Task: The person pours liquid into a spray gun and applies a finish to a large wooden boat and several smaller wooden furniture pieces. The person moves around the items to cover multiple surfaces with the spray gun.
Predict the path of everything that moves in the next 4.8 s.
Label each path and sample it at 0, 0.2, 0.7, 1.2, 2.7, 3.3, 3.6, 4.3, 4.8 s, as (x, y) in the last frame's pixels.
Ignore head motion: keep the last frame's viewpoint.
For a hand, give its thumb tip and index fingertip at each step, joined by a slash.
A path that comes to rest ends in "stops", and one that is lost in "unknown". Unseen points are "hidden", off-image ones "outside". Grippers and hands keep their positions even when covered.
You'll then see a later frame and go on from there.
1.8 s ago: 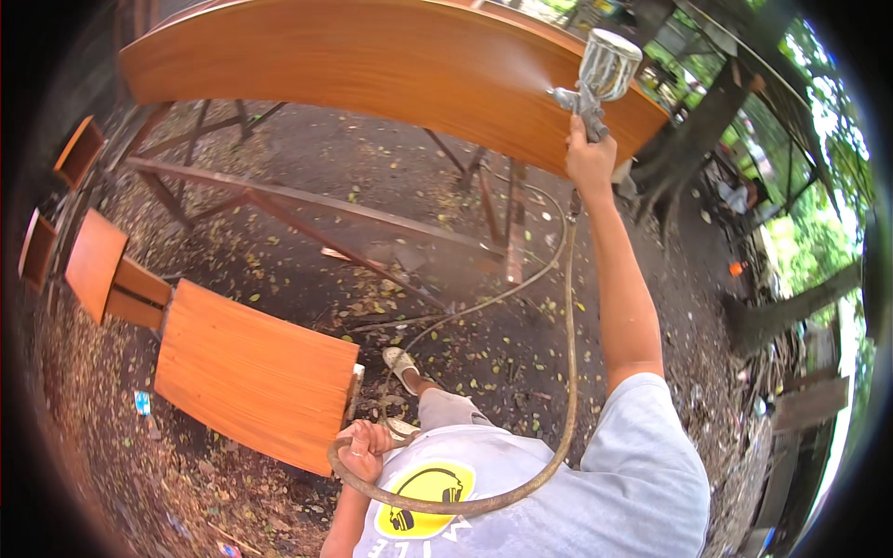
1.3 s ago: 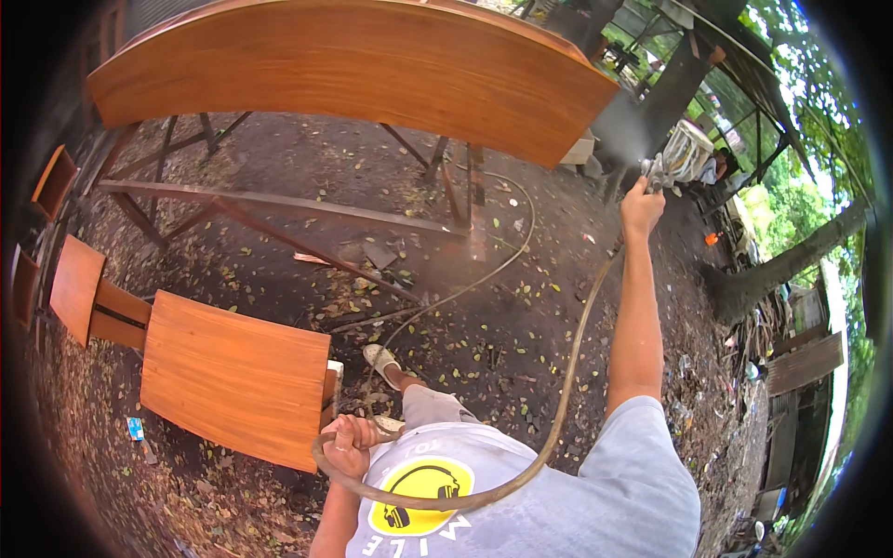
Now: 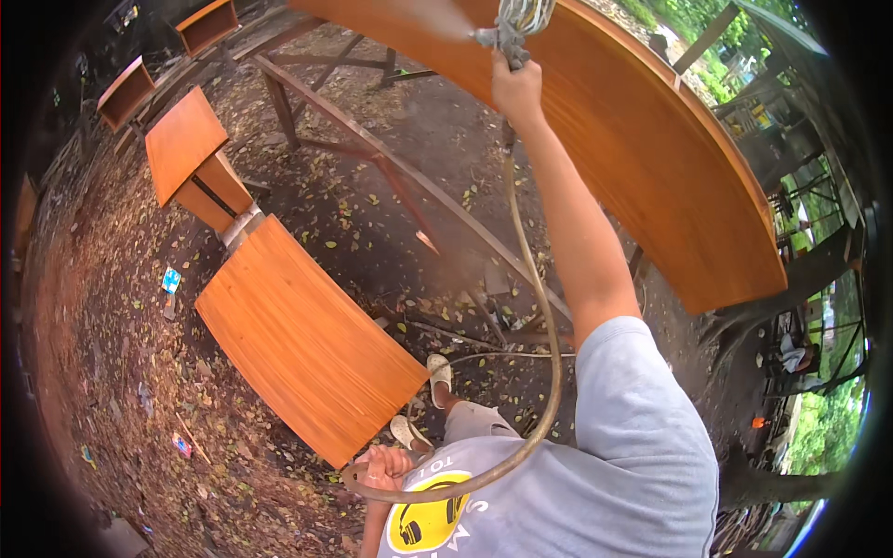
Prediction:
metal spray gun with cup: (512, 31) (594, 104) (745, 337) (742, 367) (700, 281) (724, 378) (666, 248) (491, 79) (661, 254)
long tan air hose: (548, 418) (551, 460) (545, 542) (542, 541) (546, 523) (533, 537) (537, 507) (545, 389) (551, 499)
left hand: (364, 445)/(384, 471) (363, 441)/(380, 469) (393, 451)/(389, 475) (396, 448)/(391, 471) (403, 444)/(396, 465) (414, 443)/(403, 465) (400, 436)/(395, 461) (388, 425)/(399, 449) (400, 437)/(393, 460)
right hand: (500, 55)/(498, 59) (569, 131)/(568, 133) (717, 346)/(714, 346) (720, 369)/(715, 369) (671, 297)/(662, 303) (701, 373)/(702, 374) (635, 262)/(631, 262) (474, 105)/(479, 101) (632, 273)/(632, 272)

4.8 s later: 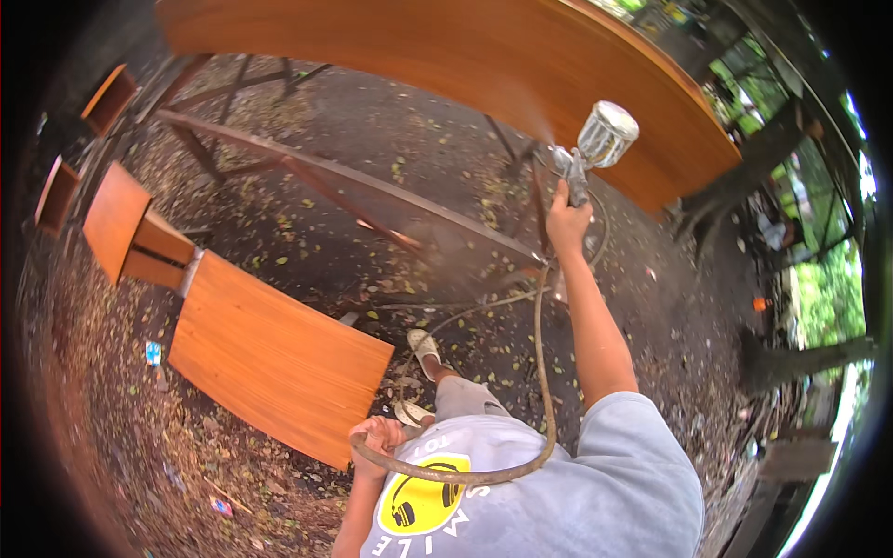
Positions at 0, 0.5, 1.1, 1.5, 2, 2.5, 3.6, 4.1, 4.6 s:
metal spray gun with cup: (586, 156) (701, 281) (540, 139) (373, 61) (422, 83) (641, 225) (423, 96) (331, 56) (371, 212)
long tan air hose: (551, 439) (560, 482) (527, 425) (481, 326) (501, 345) (547, 463) (498, 345) (490, 277) (546, 387)
left hand: (374, 419)/(380, 444) (402, 429)/(403, 453) (352, 423)/(370, 448) (364, 426)/(374, 440) (342, 419)/(356, 440) (390, 415)/(389, 446) (361, 422)/(380, 446) (402, 414)/(410, 424) (421, 427)/(430, 433)
right hand: (561, 185)/(562, 184) (674, 284)/(676, 288) (514, 166)/(511, 173) (356, 91)/(363, 90) (406, 111)/(412, 112) (614, 243)/(613, 245) (405, 122)/(409, 124) (324, 88)/(325, 98) (391, 246)/(390, 251)

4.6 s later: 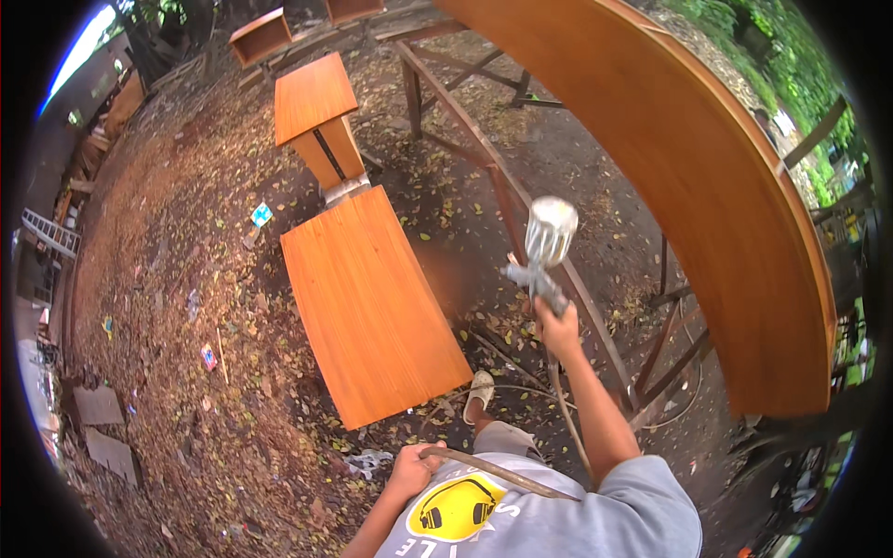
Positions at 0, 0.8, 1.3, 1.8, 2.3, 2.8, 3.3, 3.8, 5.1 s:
metal spray gun with cup: (540, 262) (544, 483) outside outside (733, 549) (797, 468) (828, 341) (816, 228) (684, 27)
long tan air hose: (558, 494) (490, 548) outside outside (668, 538) (715, 485) (764, 395) (763, 297) (685, 125)
left hand: (442, 449)/(444, 459) (436, 517)/(431, 515) (453, 529)/(438, 526) (536, 550)/(526, 546) (646, 517)/(639, 513) (689, 475)/(684, 473) (744, 392)/(739, 396) (746, 305)/(746, 312) (697, 155)/(696, 162)
right hand: (536, 301)/(532, 303) (527, 516)/(532, 499) outside outside outside (788, 480)/(783, 479) (826, 357)/(821, 358) (818, 242)/(813, 243) (691, 37)/(686, 40)

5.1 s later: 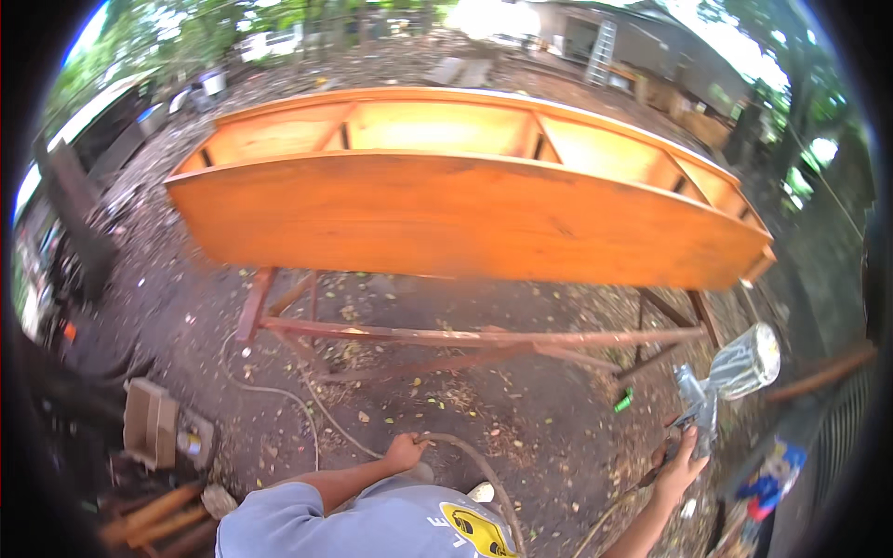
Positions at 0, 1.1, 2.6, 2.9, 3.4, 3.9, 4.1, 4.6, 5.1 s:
metal spray gun with cup: (714, 386) (246, 44) (681, 108) (717, 125) (752, 153) (768, 166) (769, 159) (773, 184) (814, 301)
long tan air hose: (495, 481) (400, 304) (679, 398) (704, 383) (737, 383) (747, 356) (739, 345) (665, 388) (684, 414)
left hand: (426, 439)/(419, 443) (276, 430)/(292, 443) (486, 393)/(485, 407) (517, 362)/(510, 379) (575, 366)/(570, 379) (611, 342)/(610, 359) (611, 347)/(608, 364) (594, 374)/(589, 393) (631, 373)/(619, 388)
right hand: (697, 425)/(683, 422) (241, 52)/(241, 65) (677, 116)/(680, 130) (714, 132)/(715, 143) (749, 158)/(749, 168) (763, 171)/(763, 179) (764, 166)/(765, 171) (773, 195)/(766, 200) (809, 313)/(804, 313)

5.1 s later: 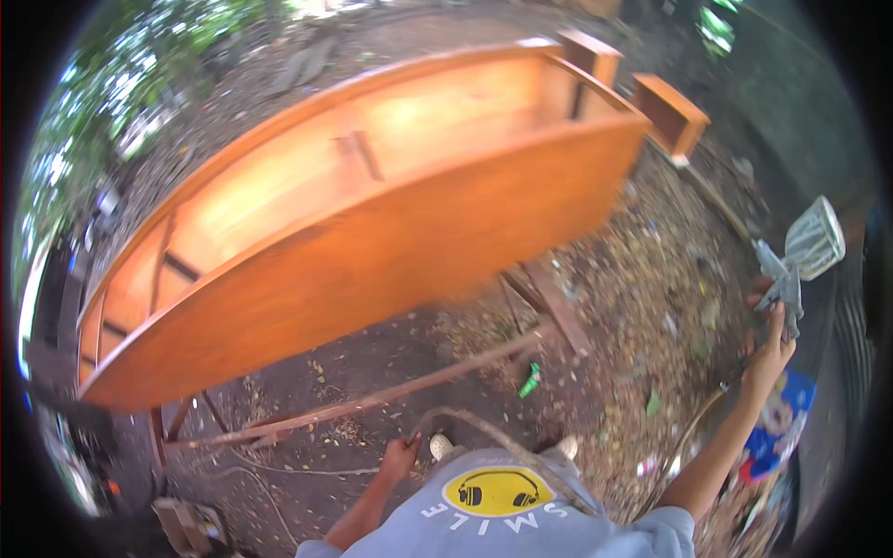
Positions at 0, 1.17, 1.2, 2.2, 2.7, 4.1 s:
metal spray gun with cup: (795, 269) (784, 189) (780, 182) (565, 20) outside (247, 39)
long tan air hose: (537, 465) (726, 236) (725, 224) (593, 132) (551, 72) (372, 91)
left hand: (419, 435)/(412, 452) (672, 229)/(665, 234) (674, 218)/(667, 224) (573, 155)/(575, 163) (574, 142)/(578, 147) (511, 113)/(511, 112)
right hand: (783, 303)/(769, 298) (783, 210)/(775, 213) (780, 200)/(773, 204) (579, 27)/(571, 32) outside (251, 40)/(252, 50)

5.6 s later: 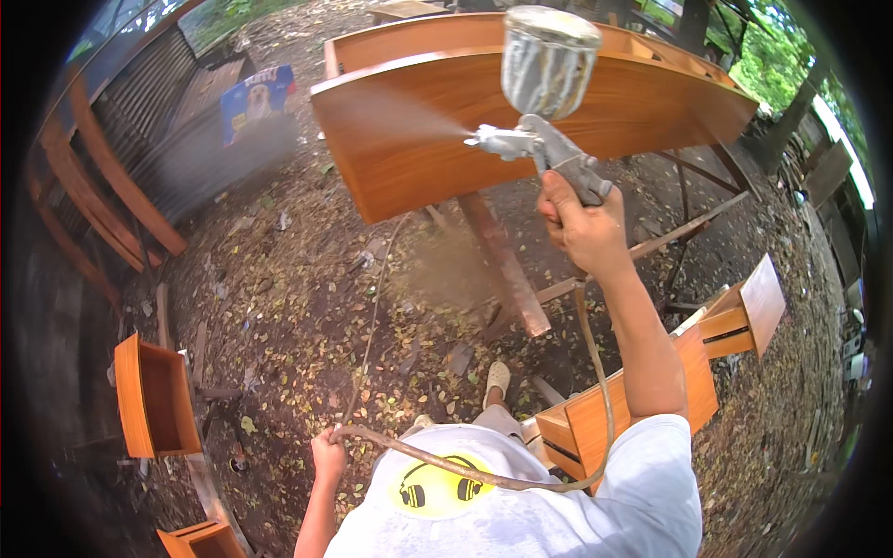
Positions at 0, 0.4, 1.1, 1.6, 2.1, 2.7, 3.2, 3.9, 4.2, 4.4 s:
metal spray gun with cup: (544, 123) (713, 129) (744, 134) (616, 145) (544, 146) (721, 144) (722, 159) (489, 206) (590, 175) (664, 162)
long tan air hose: (565, 487) (601, 458) (614, 408) (554, 486) (553, 477) (609, 419) (610, 434) (527, 483) (549, 472) (591, 464)
left hand: (338, 427)/(342, 439) (378, 386)/(379, 405) (379, 393)/(382, 402) (353, 411)/(354, 425) (353, 416)/(355, 432) (393, 376)/(392, 393) (382, 384)/(384, 400) (356, 425)/(353, 443) (369, 414)/(368, 429) (381, 395)/(382, 413)
right hand: (544, 174)/(542, 195) (701, 156)/(695, 172) (726, 143)/(725, 152) (603, 197)/(599, 221) (540, 192)/(543, 214) (703, 161)/(697, 173) (703, 169)/(700, 176) (494, 259)/(497, 275) (576, 216)/(574, 233) (645, 195)/(639, 208)

